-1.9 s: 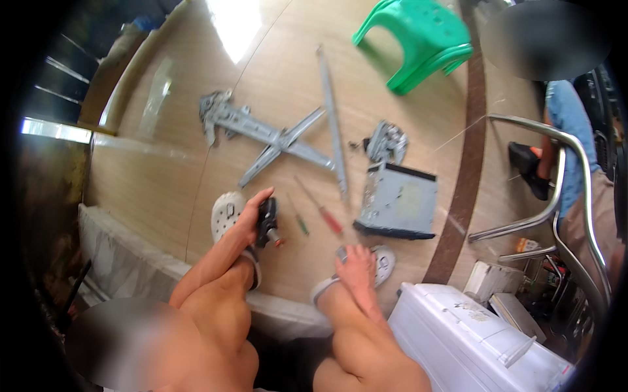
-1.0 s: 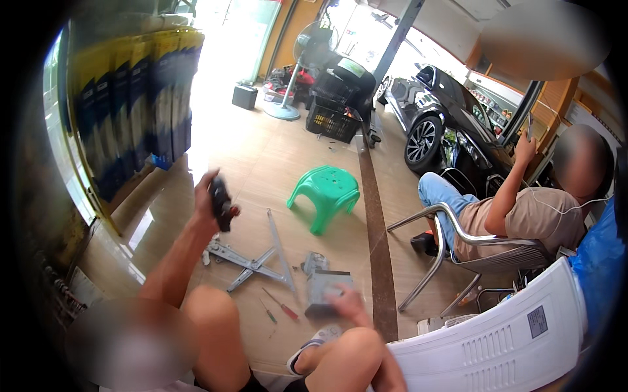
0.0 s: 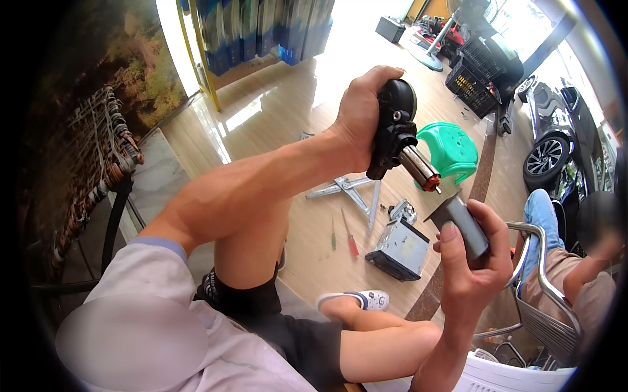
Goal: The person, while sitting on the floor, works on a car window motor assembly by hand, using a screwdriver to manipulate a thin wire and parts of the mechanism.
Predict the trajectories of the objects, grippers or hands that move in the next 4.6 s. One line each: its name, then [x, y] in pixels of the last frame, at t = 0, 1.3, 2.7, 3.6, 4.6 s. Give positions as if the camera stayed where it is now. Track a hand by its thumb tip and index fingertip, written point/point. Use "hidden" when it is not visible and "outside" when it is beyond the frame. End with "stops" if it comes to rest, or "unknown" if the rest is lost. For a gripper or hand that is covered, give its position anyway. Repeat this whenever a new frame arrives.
black window motor gearbox with armature: [394, 125] [381, 120] [397, 126] [413, 158] [405, 160]
gray metal motor housing: [461, 227] [453, 217] [452, 211] [449, 207] [431, 214]
left hand: [404, 66]/[396, 96] [383, 68]/[386, 91] [397, 64]/[399, 98] [435, 96]/[430, 124] [427, 104]/[421, 128]
right hand: [450, 226]/[471, 203] [435, 227]/[467, 203] [442, 217]/[470, 193] [457, 208]/[461, 190] [410, 224]/[444, 189]

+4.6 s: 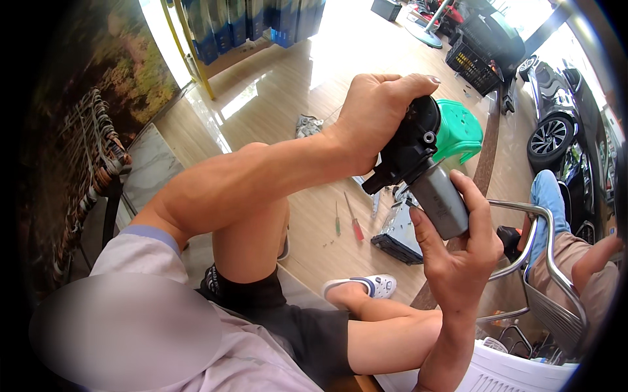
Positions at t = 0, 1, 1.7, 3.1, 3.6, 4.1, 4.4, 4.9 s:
black window motor gearbox with armature: [410, 142] [412, 147] [416, 155] [390, 194] [427, 166] [415, 204] [414, 185] [419, 181]
gray metal motor housing: [441, 202] [439, 210] [442, 216] [418, 237] [448, 207] [442, 238] [448, 226] [448, 215]
left hand: [433, 79]/[427, 106] [441, 83]/[431, 110] [445, 90]/[435, 116] [400, 218]/[410, 190] [442, 188]/[436, 166] [407, 232]/[421, 201] [408, 214]/[422, 183] [417, 208]/[427, 177]
right hand: [418, 213]/[455, 174] [411, 212]/[441, 179] [413, 214]/[441, 184] [392, 247]/[403, 216] [425, 208]/[428, 199] [419, 240]/[424, 225] [426, 230]/[434, 208] [460, 188]/[445, 201]

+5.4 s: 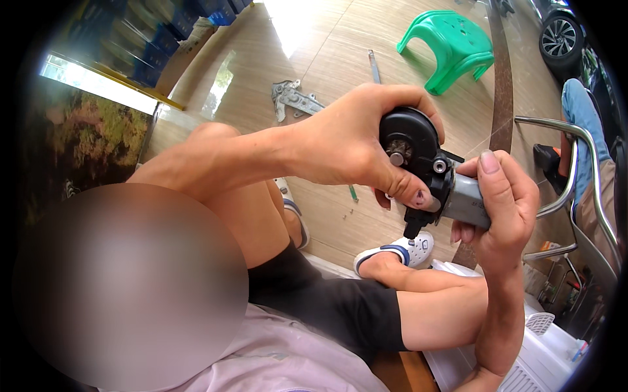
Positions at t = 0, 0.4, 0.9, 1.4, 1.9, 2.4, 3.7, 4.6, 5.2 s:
black window motor gearbox with armature: [415, 157] [408, 151] [418, 108] [419, 96] [410, 93] [410, 107] [403, 107] [403, 104] [399, 104]
gray metal motor housing: [469, 201] [461, 199] [469, 172] [457, 153] [452, 163] [448, 176] [432, 157] [432, 164] [423, 164]
left hand: [427, 206]/[433, 144] [419, 205]/[431, 135] [457, 142]/[431, 49] [414, 24]/[429, 58] outside/[431, 53] [407, 35]/[415, 62] [406, 39]/[409, 75] [395, 32]/[411, 67] [396, 30]/[405, 62]
right hand: [493, 151]/[464, 178] [487, 152]/[463, 180] [495, 134]/[468, 151] [480, 122]/[449, 126] [473, 144]/[455, 128] [479, 142]/[454, 134] [445, 124]/[442, 129] [463, 134]/[450, 127] [452, 135]/[439, 129]

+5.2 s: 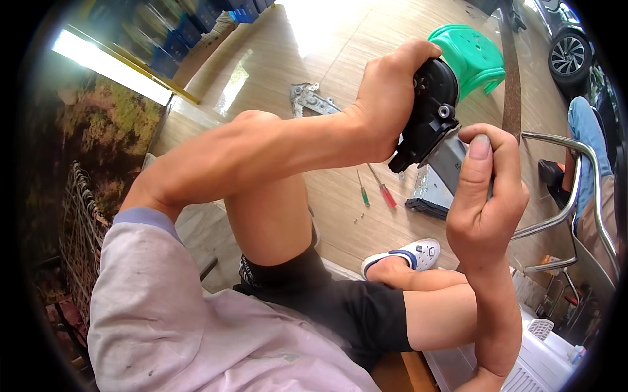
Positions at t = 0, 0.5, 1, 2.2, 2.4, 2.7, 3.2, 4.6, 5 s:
black window motor gearbox with armature: [429, 111] [433, 88] [446, 83] [386, 46] [392, 49] [410, 55] [414, 65] [434, 71] [430, 65]
gray metal motor housing: [452, 166] [464, 132] [475, 114] [410, 98] [412, 100] [427, 103] [424, 120] [430, 149] [426, 150]
small metal screw: hidden hidden hidden hidden hidden hidden hidden [473, 123] [449, 120]
left hand: [432, 43]/[437, 74] [432, 4]/[453, 54] [458, 27]/[462, 62] [399, 1]/[413, 31] [402, 9]/[413, 38] [424, 7]/[436, 39] [443, 47]/[437, 63] [462, 63]/[447, 81] [457, 58]/[443, 78]
right hand: [480, 141]/[466, 136] [490, 108]/[472, 104] [498, 89]/[478, 89] [383, 187]/[388, 183] [370, 200]/[378, 195] [368, 208]/[375, 203] [368, 207]/[369, 206] [481, 132]/[477, 123] [456, 133]/[456, 115]

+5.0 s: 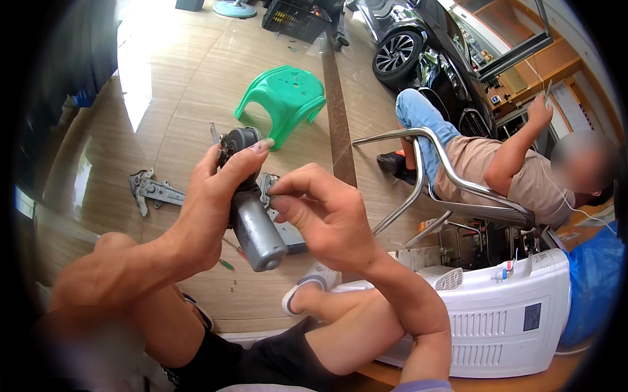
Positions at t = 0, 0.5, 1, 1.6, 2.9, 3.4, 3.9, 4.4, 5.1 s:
black window motor gearbox with armature: [240, 153] [244, 156] [255, 162] [259, 161] [255, 155] stops
gray metal motor housing: [257, 231] [259, 230] [270, 236] [274, 223] [280, 228] stops
small metal screw: [269, 195] [265, 197] [275, 192] [287, 187] [284, 191] [284, 189] stops
left hand: [262, 142]/[256, 156] [265, 146]/[256, 160] [273, 149]/[271, 162] [257, 133]/[264, 161] [270, 135]/[263, 147] [275, 138]/[262, 142] [275, 138]/[265, 141] [278, 138]/[260, 141] [274, 138]/[259, 142]
right hand: [278, 204]/[274, 189] [275, 202]/[276, 191] [282, 195]/[283, 184] [293, 193]/[293, 183] [289, 199]/[291, 192] [289, 198]/[288, 190] [290, 197]/[288, 191] [289, 196]/[287, 192] [287, 191]/[284, 191]

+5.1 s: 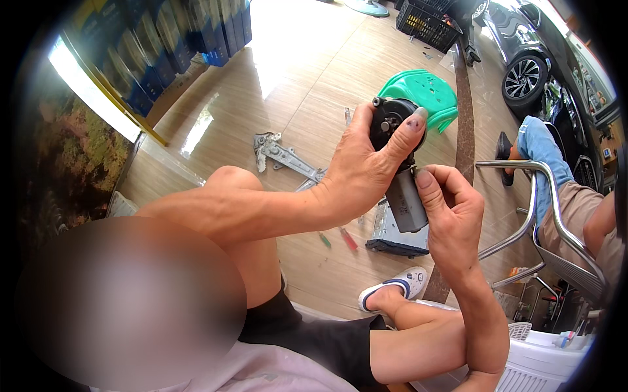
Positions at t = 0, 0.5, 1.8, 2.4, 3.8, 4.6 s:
black window motor gearbox with armature: [397, 128] [398, 131] [399, 123] [367, 115] [358, 127] [361, 118]
gray metal motor housing: [405, 201] [409, 200] [403, 194] [380, 186] [371, 180] [376, 173]
left hand: [422, 119]/[403, 124] [421, 118]/[406, 121] [439, 116]/[419, 119] [400, 81]/[388, 99] [404, 108]/[389, 118] [396, 101]/[378, 112]
right hand: [420, 174]/[416, 176] [427, 168]/[418, 172] [424, 180]/[421, 182] [343, 248]/[347, 250] [334, 235]/[336, 232] [383, 213]/[387, 208]

